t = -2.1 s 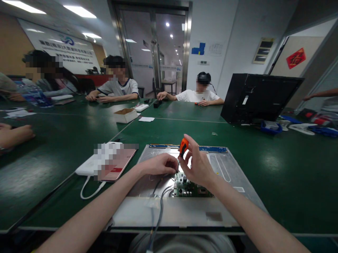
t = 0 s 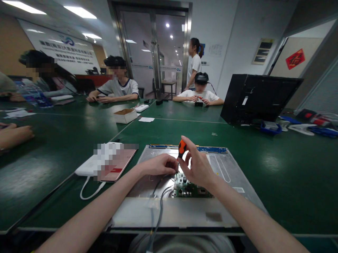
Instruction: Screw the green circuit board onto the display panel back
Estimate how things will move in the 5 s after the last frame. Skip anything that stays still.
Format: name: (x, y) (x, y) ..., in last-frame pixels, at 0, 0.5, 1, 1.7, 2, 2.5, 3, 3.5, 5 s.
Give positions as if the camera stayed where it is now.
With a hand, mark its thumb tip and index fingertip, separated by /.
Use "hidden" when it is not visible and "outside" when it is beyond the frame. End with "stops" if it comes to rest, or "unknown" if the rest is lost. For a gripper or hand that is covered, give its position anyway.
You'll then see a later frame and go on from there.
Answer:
right hand: (181, 158)/(180, 136) (179, 157)/(182, 139) (181, 157)/(179, 144) (181, 156)/(183, 144) (184, 156)/(177, 141) (183, 155)/(178, 143) (181, 155)/(187, 146) (185, 154)/(182, 142) (183, 154)/(185, 143)

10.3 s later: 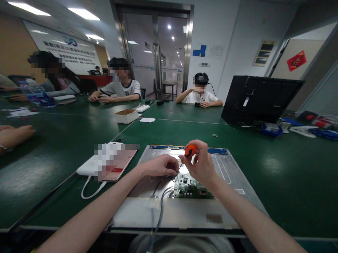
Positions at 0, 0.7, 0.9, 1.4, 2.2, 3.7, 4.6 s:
right hand: (182, 155)/(189, 144) (182, 155)/(186, 142) (183, 155)/(189, 144) (184, 155)/(184, 140) (182, 157)/(185, 142) (185, 154)/(181, 138) (184, 154)/(188, 138)

